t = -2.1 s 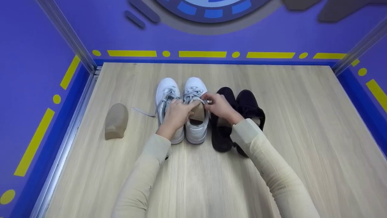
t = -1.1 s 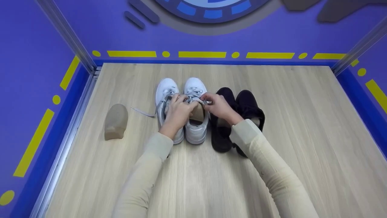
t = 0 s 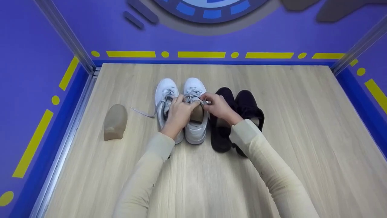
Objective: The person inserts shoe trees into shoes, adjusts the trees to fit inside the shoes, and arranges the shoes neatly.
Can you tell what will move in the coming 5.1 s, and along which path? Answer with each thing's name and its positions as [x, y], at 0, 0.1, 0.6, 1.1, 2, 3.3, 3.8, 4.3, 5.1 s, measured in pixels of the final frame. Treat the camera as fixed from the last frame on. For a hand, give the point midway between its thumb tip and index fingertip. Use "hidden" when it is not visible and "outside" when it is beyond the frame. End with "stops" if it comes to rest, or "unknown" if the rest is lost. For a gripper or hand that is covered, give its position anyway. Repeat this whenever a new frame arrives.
left hand: [198, 108] [198, 109] [197, 110] [196, 110] [197, 110] [187, 112] [166, 112] [155, 116] [141, 121]

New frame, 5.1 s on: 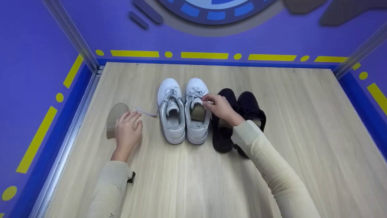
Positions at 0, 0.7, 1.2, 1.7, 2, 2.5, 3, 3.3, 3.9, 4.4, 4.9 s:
tan shoe tree: [116, 118] [116, 118] [118, 119] [118, 119] [118, 119] [119, 121] [122, 120] [124, 120] [129, 118] [133, 117] [136, 117]
left hand: [143, 120] [132, 121] [127, 125] [122, 127] [123, 129] [123, 130] [125, 128] [125, 128] [128, 126] [132, 125] [133, 123]

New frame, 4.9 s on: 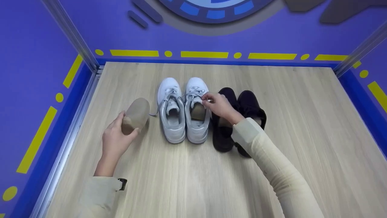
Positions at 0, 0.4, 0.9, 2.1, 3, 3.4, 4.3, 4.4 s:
tan shoe tree: [135, 116] [137, 115] [140, 113] [149, 116] [156, 119] [157, 120] [163, 124] [165, 124]
left hand: [133, 123] [134, 122] [136, 121] [145, 123] [152, 125] [153, 126] [160, 129] [161, 128]
right hand: [205, 104] [202, 103] [191, 102] [178, 108] [177, 109] [177, 106] stops

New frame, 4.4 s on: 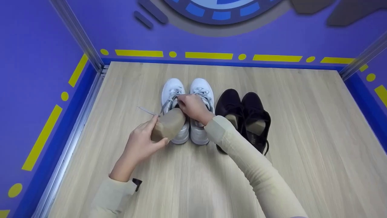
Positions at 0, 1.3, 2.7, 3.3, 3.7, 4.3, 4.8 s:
tan shoe tree: [169, 125] [177, 123] [180, 124] [180, 123] stops
left hand: [165, 129] [177, 127] [182, 128] [183, 127] [183, 124] stops

